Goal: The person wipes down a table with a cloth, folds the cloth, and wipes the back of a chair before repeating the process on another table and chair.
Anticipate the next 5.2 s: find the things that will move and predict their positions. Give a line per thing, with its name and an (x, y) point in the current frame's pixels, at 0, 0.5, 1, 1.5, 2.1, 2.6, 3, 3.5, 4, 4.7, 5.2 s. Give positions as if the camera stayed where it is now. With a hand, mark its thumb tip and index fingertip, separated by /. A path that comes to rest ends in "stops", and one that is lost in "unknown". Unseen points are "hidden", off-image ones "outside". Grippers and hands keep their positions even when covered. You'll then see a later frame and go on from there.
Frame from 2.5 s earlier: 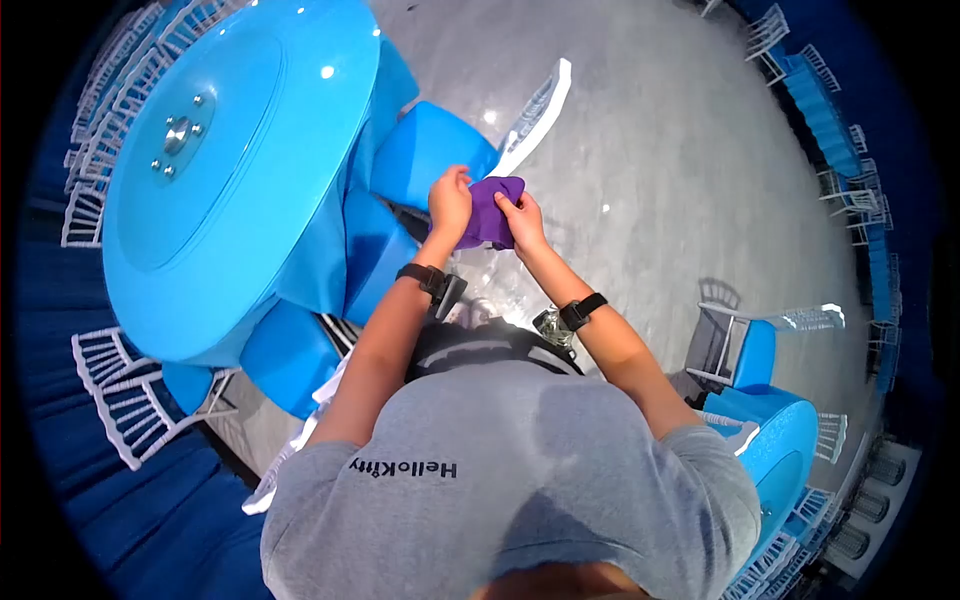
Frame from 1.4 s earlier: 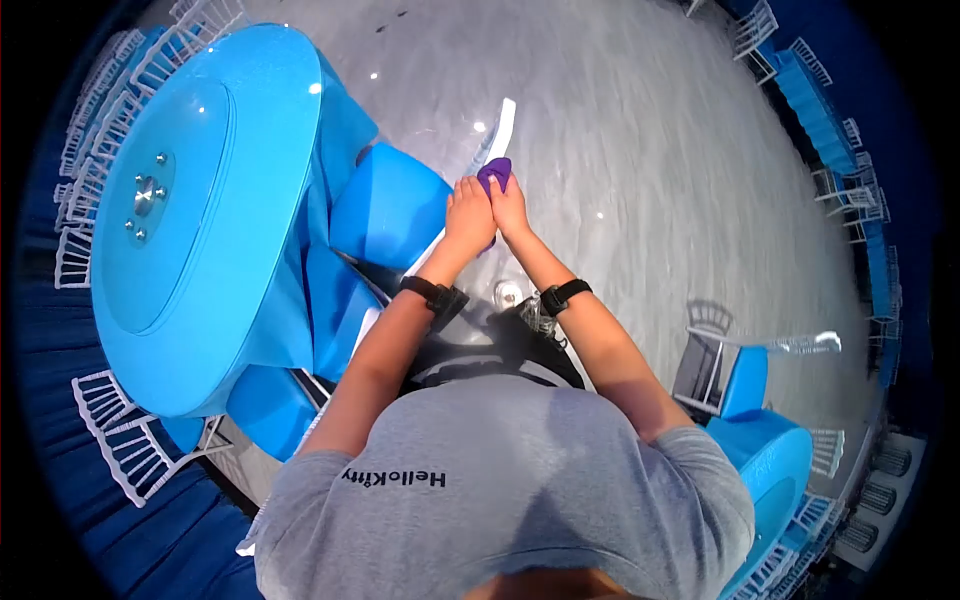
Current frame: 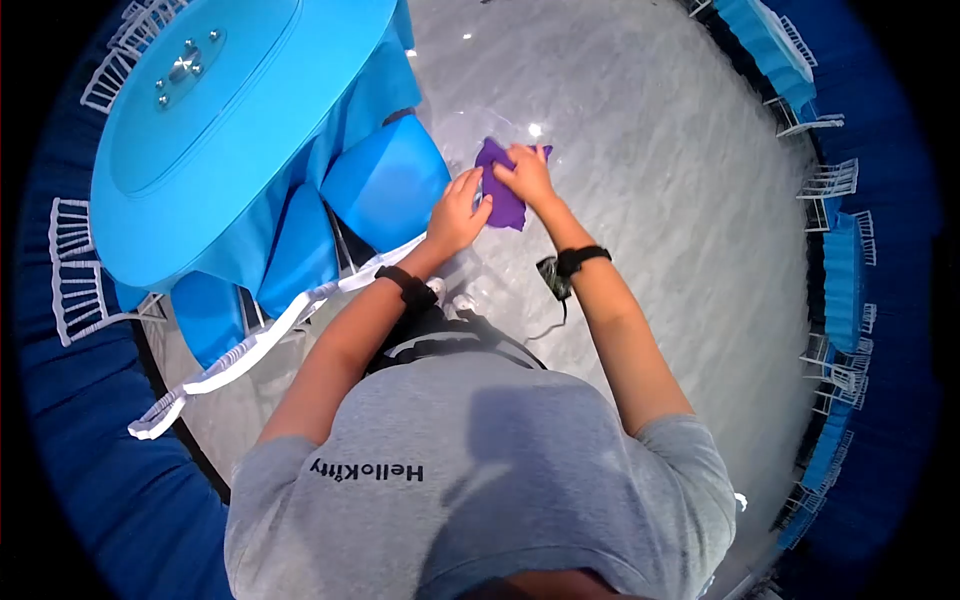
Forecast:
purple cloth: (506, 187) (454, 216) (523, 183) (591, 163) (613, 102) (530, 12) outside outside outside outside outside
left hand: (486, 198)/(477, 167) (446, 217)/(448, 200) (509, 170)/(507, 161) (589, 154)/(578, 139) (606, 92)/(601, 80) (515, 18)/(503, 16) (447, 11)/(437, 14) outside (350, 5)/(330, 7) outside outside
right hand: (494, 170)/(500, 161) (447, 222)/(450, 204) (512, 179)/(514, 155) (591, 175)/(572, 153) (622, 109)/(623, 102) (551, 15)/(547, 12) outside outside outside outside outside

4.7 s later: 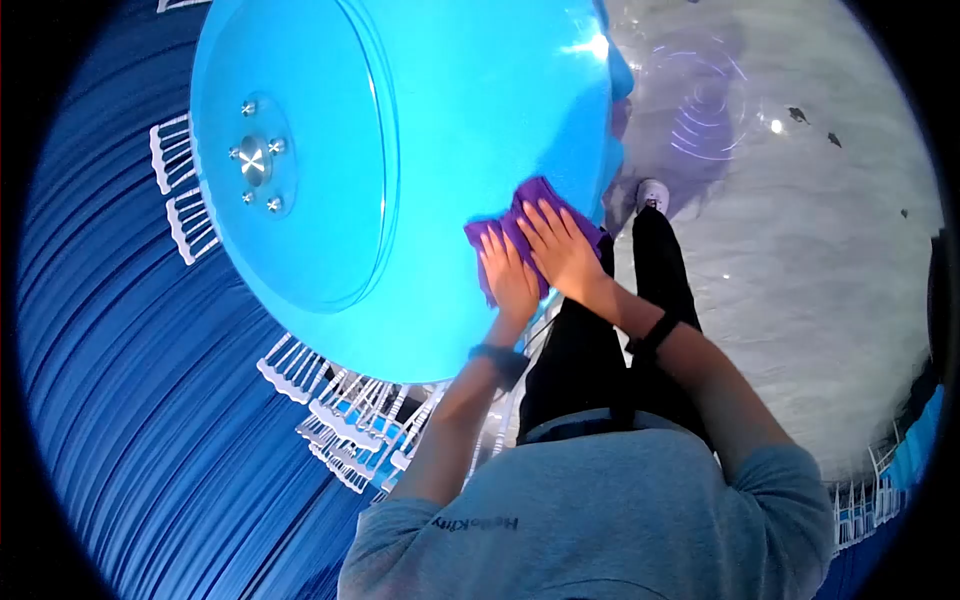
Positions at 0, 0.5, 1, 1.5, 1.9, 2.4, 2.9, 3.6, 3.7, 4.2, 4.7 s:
purple cloth: (531, 240) (532, 80) (575, 119) outside hidden hidden hidden hidden hidden hidden hidden
left hand: (528, 257)/(501, 229) (529, 91)/(501, 58) (594, 138)/(567, 99) outside unknown
right hand: (536, 250)/(523, 217) (546, 88)/(543, 52) (602, 133)/(584, 105) outside unknown

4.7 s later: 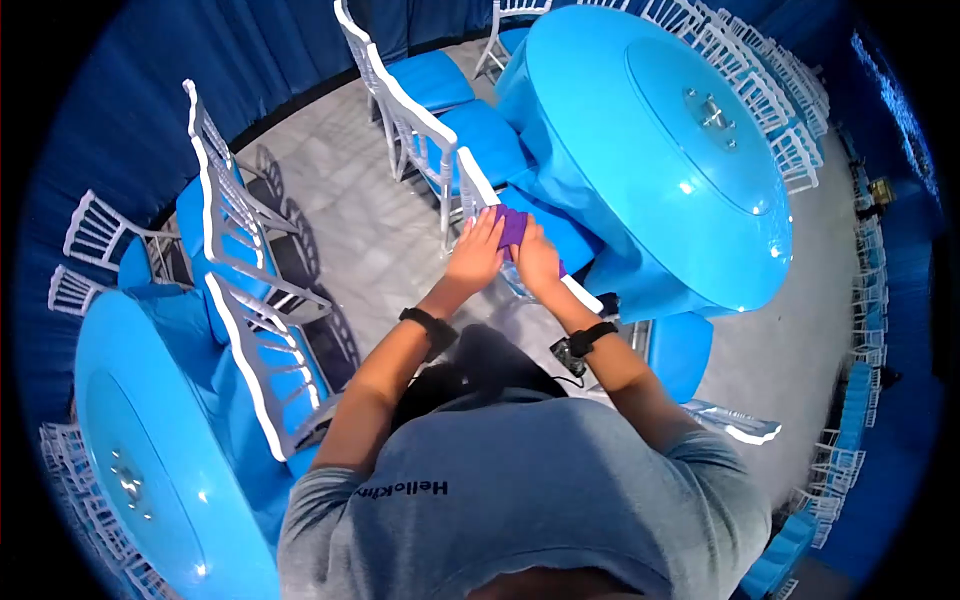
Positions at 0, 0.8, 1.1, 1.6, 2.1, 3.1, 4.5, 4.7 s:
purple cloth: (511, 231) (406, 100) (408, 98) (387, 74) (380, 74) (354, 23) stops
left hand: (498, 252)/(502, 218) (402, 84)/(412, 72) (397, 101)/(421, 85) (365, 68)/(384, 71) (383, 66)/(386, 71) (341, 24)/(359, 17) (334, 14)/(351, 15) (333, 14)/(349, 16)
right hand: (509, 248)/(532, 218) (411, 84)/(410, 103) (413, 104)/(426, 124) (387, 72)/(396, 88) (401, 57)/(398, 77) (346, 30)/(360, 22) (352, 18)/(348, 34) (350, 18)/(353, 33)

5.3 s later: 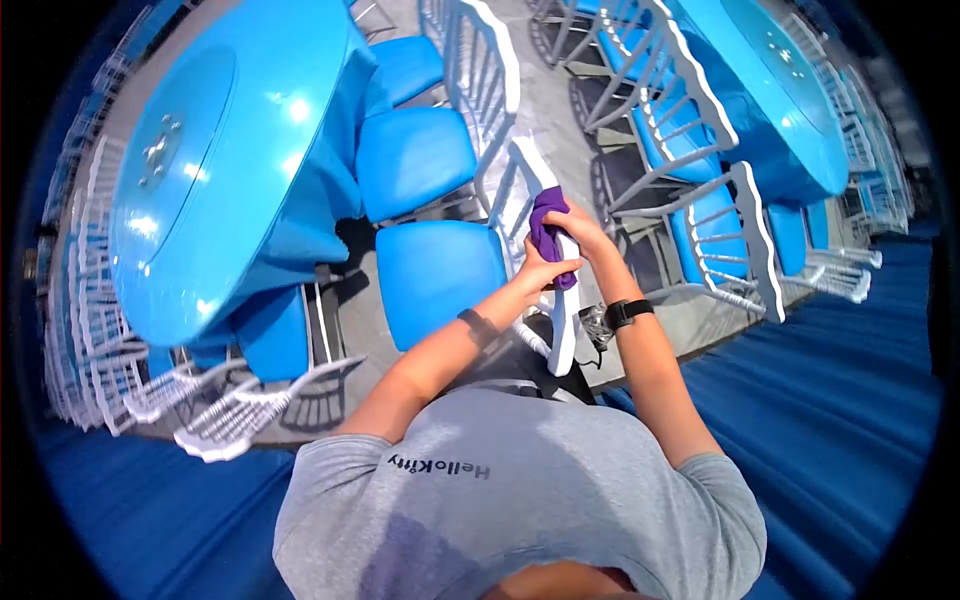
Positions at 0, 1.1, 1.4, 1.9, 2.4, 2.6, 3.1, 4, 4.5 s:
purple cloth: (547, 231) (514, 149) (534, 234) (522, 188) (451, 206) (375, 202) (233, 243) (236, 226) (240, 210)
left hand: (578, 265)/(544, 235) (547, 184)/(528, 155) (515, 257)/(516, 231) (511, 232)/(516, 197) (434, 208)/(441, 193) (370, 200)/(376, 185) (222, 233)/(226, 231) (233, 230)/(222, 212) (239, 216)/(223, 205)
right hand: (544, 220)/(540, 204) (510, 143)/(512, 125) (531, 253)/(526, 230) (521, 204)/(537, 163) (465, 227)/(451, 193) (395, 203)/(381, 171) (242, 235)/(241, 222) (246, 217)/(241, 200) (247, 209)/(237, 192)

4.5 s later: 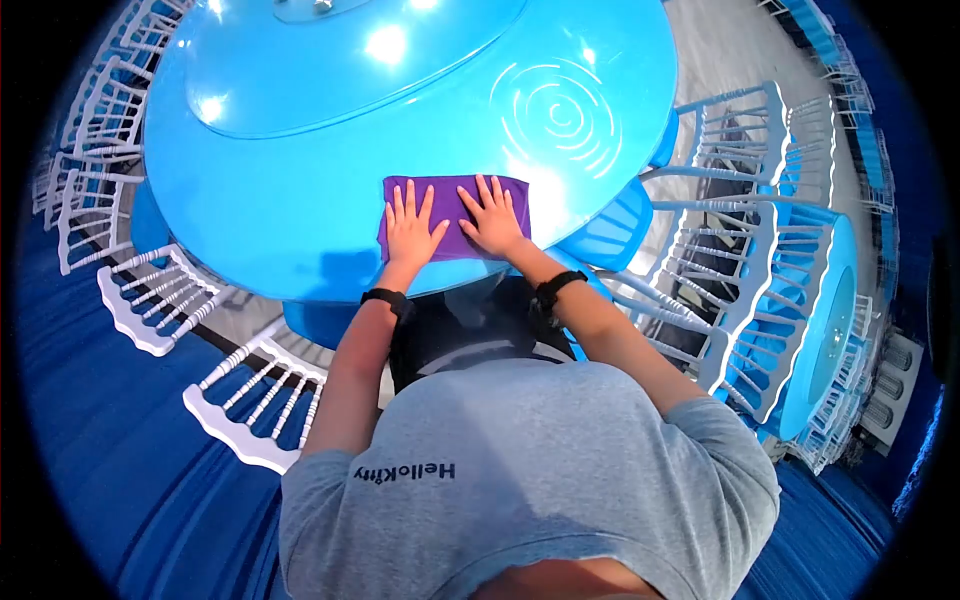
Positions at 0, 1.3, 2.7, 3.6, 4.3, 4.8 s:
purple cloth: (453, 217) (502, 199) (523, 206) (560, 159) (606, 160) (607, 163)
left hand: (446, 222)/(431, 187) (495, 224)/(494, 193) (513, 209)/(514, 177) (547, 170)/(549, 141) (602, 179)/(605, 152) (601, 178)/(605, 153)
right hand: (461, 222)/(461, 188) (508, 220)/(515, 188) (525, 211)/(544, 184) (562, 165)/(580, 141) (603, 170)/(616, 152) (604, 171)/(619, 153)

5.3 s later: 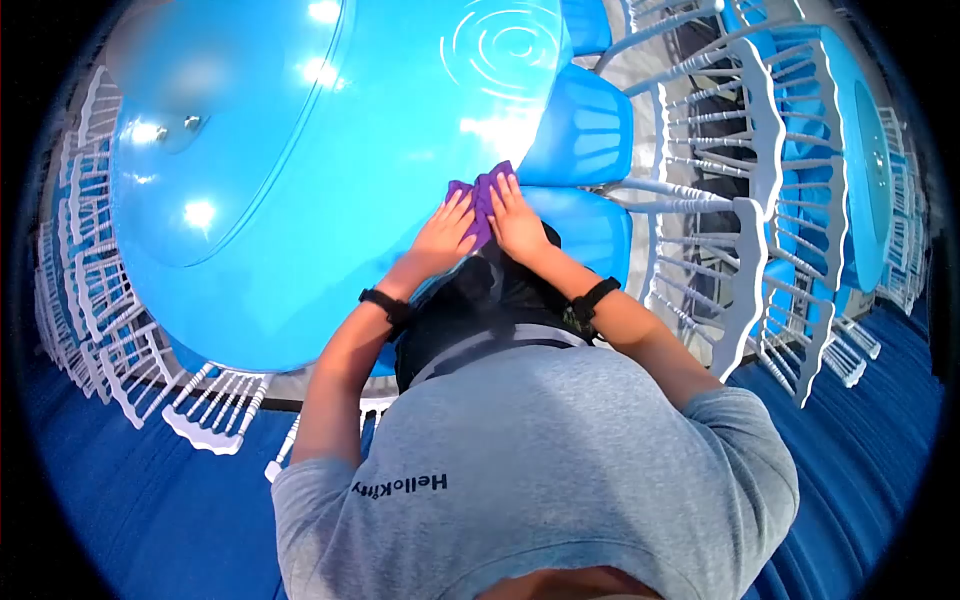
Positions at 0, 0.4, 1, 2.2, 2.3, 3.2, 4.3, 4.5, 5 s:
purple cloth: (482, 206) (501, 170) (478, 224) (487, 220) (490, 213) (433, 241) (385, 224) (341, 187) (388, 215)
left hand: (471, 237)/(473, 209) (503, 186)/(498, 161) (463, 247)/(469, 216) (479, 249)/(480, 218) (489, 242)/(485, 210) (436, 276)/(411, 245) (398, 247)/(374, 227) (349, 205)/(323, 188) (387, 258)/(375, 237)
right hand: (492, 215)/(495, 186) (509, 173)/(513, 146) (497, 229)/(499, 203) (502, 239)/(498, 214) (504, 230)/(502, 206) (443, 252)/(430, 217) (416, 237)/(393, 218) (362, 188)/(340, 169) (416, 214)/(391, 199)

